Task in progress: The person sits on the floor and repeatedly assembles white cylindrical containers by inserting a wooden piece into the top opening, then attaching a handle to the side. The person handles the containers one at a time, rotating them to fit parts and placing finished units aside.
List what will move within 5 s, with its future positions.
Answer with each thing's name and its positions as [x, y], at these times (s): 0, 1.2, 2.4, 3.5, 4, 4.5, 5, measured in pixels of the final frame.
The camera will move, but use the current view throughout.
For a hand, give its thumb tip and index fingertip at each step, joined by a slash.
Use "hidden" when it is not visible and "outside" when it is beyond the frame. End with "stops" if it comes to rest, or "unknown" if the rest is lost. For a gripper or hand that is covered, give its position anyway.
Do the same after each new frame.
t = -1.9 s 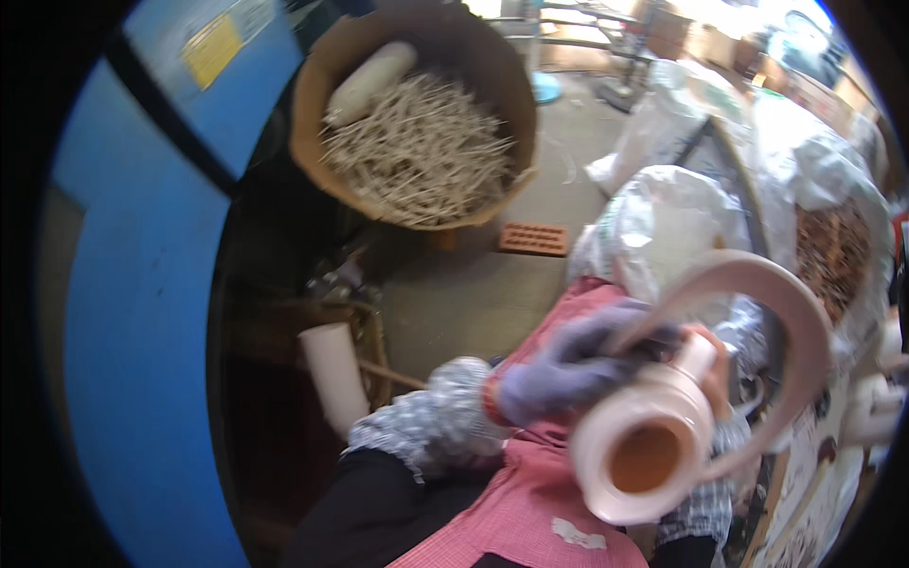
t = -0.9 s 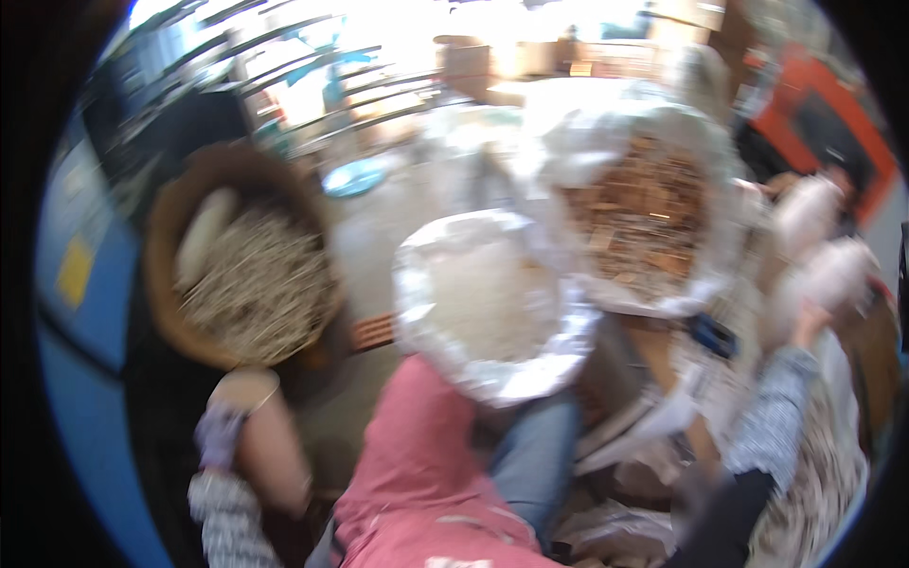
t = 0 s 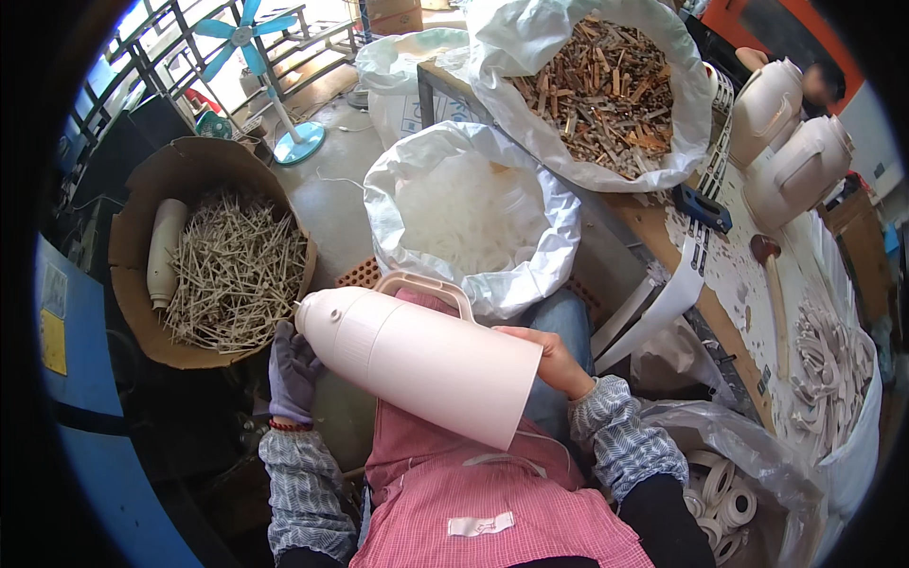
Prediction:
pale pink thermos shell: [419, 365] [249, 342] [527, 259] [516, 275] [524, 308] [444, 327] [451, 319]
translucent sealing ring: hidden [496, 256] [586, 289] [573, 308] hidden hidden hidden
left hand: [276, 326]/[301, 316] [126, 305]/[109, 287] [588, 323]/[625, 234] [572, 347]/[609, 260] [543, 371]/[584, 331] [399, 198]/[383, 202] [416, 275]/[408, 235]
right hand: [507, 354]/[493, 333] [508, 237]/[508, 238] [585, 301]/[579, 293] [574, 319]/[577, 302] [611, 355]/[591, 349] [694, 245]/[700, 234] [503, 308]/[506, 305]

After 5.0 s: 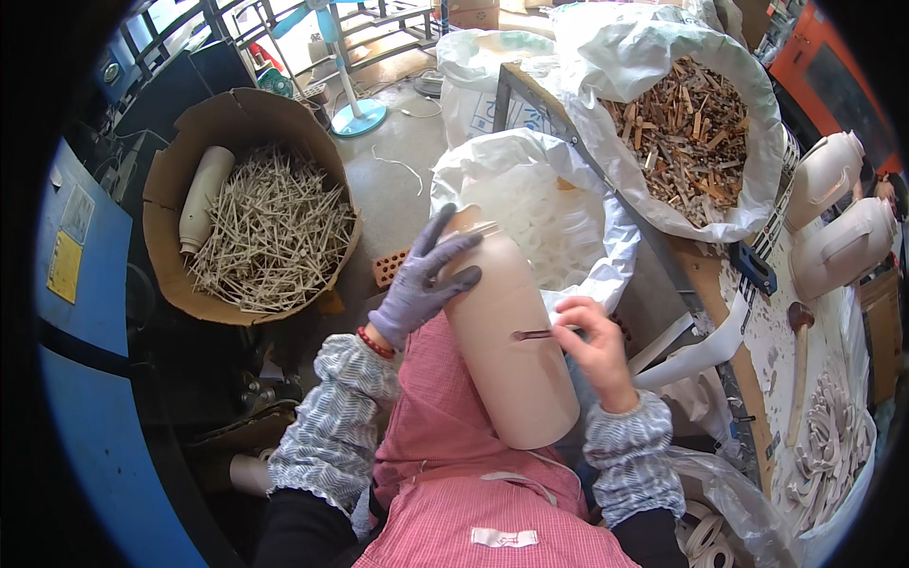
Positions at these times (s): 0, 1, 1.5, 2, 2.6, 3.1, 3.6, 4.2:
pale pink thermos shell: [507, 334] [509, 341] [469, 395] [533, 424] [528, 443] [520, 447] [509, 445] [525, 441]
narrow dark label sticker: [533, 335] [488, 318] hidden hidden hidden hidden hidden hidden
small copper-coloured trim strip: hidden hidden hidden hidden [550, 360] [536, 380] [510, 377] hidden
left hand: [476, 281]/[476, 239] [474, 322]/[482, 251] [411, 369]/[404, 348] [497, 431]/[504, 392] [538, 388]/[546, 356] [521, 362]/[535, 347] [502, 396]/[511, 368] [516, 384]/[508, 377]
right hand: [556, 332]/[560, 329] [507, 305]/[535, 275] [654, 199]/[654, 187] [692, 201]/[696, 195] [569, 364]/[562, 347] [550, 379]/[537, 359] [532, 392]/[532, 370] [531, 389]/[545, 374]

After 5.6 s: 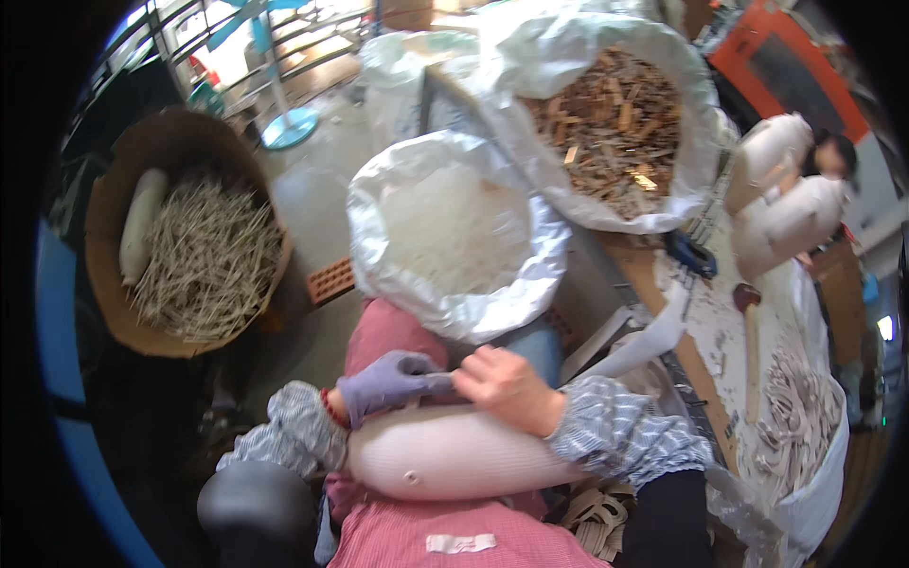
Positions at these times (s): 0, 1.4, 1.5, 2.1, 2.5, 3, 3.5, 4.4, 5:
pale pink thermos shell: [462, 452] [441, 421] [439, 423] [461, 417] [560, 439] [627, 374] [628, 374] [615, 364] [529, 383]
small copper-coloured trim strip: hidden [444, 441] [438, 447] [569, 385] [625, 351] [669, 321] [668, 320] [649, 305] [538, 298]
wooden-handled mallet: [751, 337] [751, 337] [751, 337] [751, 337] [751, 337] [733, 304] [728, 328] [757, 356] [757, 356]
round pink base cap: hidden hidden hidden hidden hidden hidden hidden [580, 508] [659, 460]
left hand: [443, 388]/[439, 388] [421, 474]/[424, 439] [418, 477]/[420, 442] [413, 472]/[424, 441] [471, 363]/[478, 330] [586, 263]/[588, 254] [584, 269]/[583, 253] [530, 292]/[564, 256] [421, 311]/[430, 304]
right hand: [467, 392]/[469, 382] [457, 451]/[453, 438] [453, 458]/[449, 446] [443, 477]/[443, 450] [602, 404]/[593, 385] [725, 300]/[740, 295] [708, 336]/[713, 322] [592, 491]/[605, 494] [659, 477]/[670, 461]

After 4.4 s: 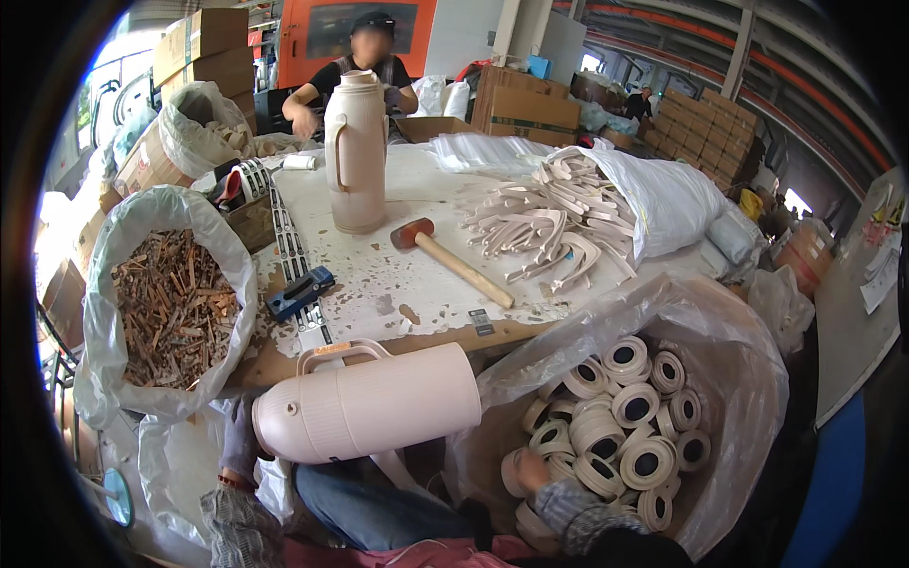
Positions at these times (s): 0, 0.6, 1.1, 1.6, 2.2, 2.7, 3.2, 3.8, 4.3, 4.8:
pale pink thermos shell: [369, 405] [342, 492] [356, 507] [294, 551] [237, 543] [258, 557] outside outside outside outside
pink U-shaped carry handle: hidden hidden hidden hidden hidden hidden [204, 460] [217, 522] [227, 527] hidden
small copper-coloured trim strip: [332, 348] [275, 447] hidden hidden hidden hidden [262, 549] hidden hidden hidden
round pink base cap: [517, 473] [451, 427] [388, 477] hidden hidden hidden hidden hidden hidden hidden
left hand: [271, 448]/[253, 405] [250, 539]/[248, 529] [304, 553]/[293, 532] outside/[183, 567] outside/[174, 555] outside outside outside outside unknown
right hand: [503, 458]/[515, 445] [466, 436]/[463, 414] [419, 535]/[399, 513] [362, 459]/[356, 474] [579, 248]/[596, 248] [562, 169]/[563, 158] [302, 517]/[278, 516] [327, 559]/[302, 545] [329, 545]/[310, 538] [223, 507]/[196, 488]

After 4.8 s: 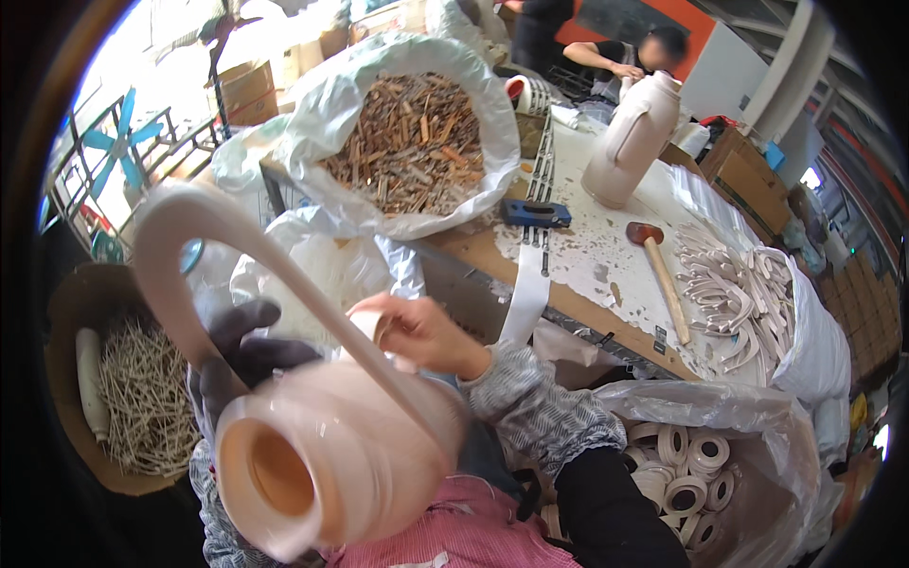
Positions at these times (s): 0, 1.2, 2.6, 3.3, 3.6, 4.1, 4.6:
pale pink thermos shell: [348, 452] hidden [640, 137] stops
pale pink thermos shell: outside outside [401, 392] [384, 414] [388, 416] [387, 413] [312, 419]
left hand: [224, 392]/[257, 398] outside [281, 469]/[234, 415] [308, 386]/[283, 334] [318, 410]/[286, 342] [328, 408]/[286, 335] [152, 399]/[145, 341]
right hand: [383, 328]/[364, 294] [604, 248]/[603, 242] [342, 324]/[331, 309] [361, 399]/[368, 399] [347, 400]/[355, 397] [348, 398]/[365, 383] [340, 372]/[329, 360]

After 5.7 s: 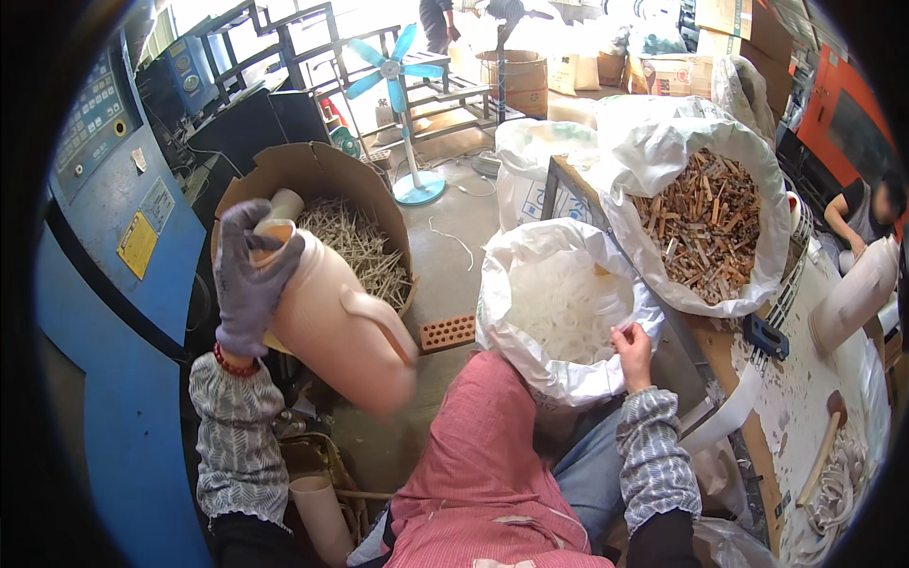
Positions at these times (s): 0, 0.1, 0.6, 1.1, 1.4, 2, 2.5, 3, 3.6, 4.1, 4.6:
pale pink thermos shell: [338, 319] [312, 281] [589, 364] [576, 376] [569, 378] [584, 378] [519, 468] [542, 465] [542, 487] [537, 485] [531, 486]
translucent sealing ring: [615, 334] [627, 337] [715, 363] [657, 410] [649, 419] hidden hidden hidden hidden hidden hidden
small copper-coloured trim strip: hidden hidden hidden hidden hidden hidden hidden hidden [645, 326] [566, 405] [546, 427]
left hand: [299, 240]/[275, 211] [309, 228]/[289, 197] [631, 398]/[658, 358] [661, 428]/[701, 359] [653, 439]/[690, 380] [583, 425]/[597, 350] [430, 445]/[446, 391] [508, 438]/[515, 416] [559, 420]/[564, 401] [547, 417]/[563, 393] [533, 438]/[548, 425]
right hand: [612, 330]/[615, 336] [626, 333]/[629, 343] [720, 374]/[714, 352] [665, 417]/[661, 411] [648, 417]/[649, 417] [702, 368]/[692, 351] [691, 267]/[700, 264] [717, 257]/[722, 244] [655, 319]/[652, 308] [578, 414]/[575, 400] [567, 441]/[563, 423]

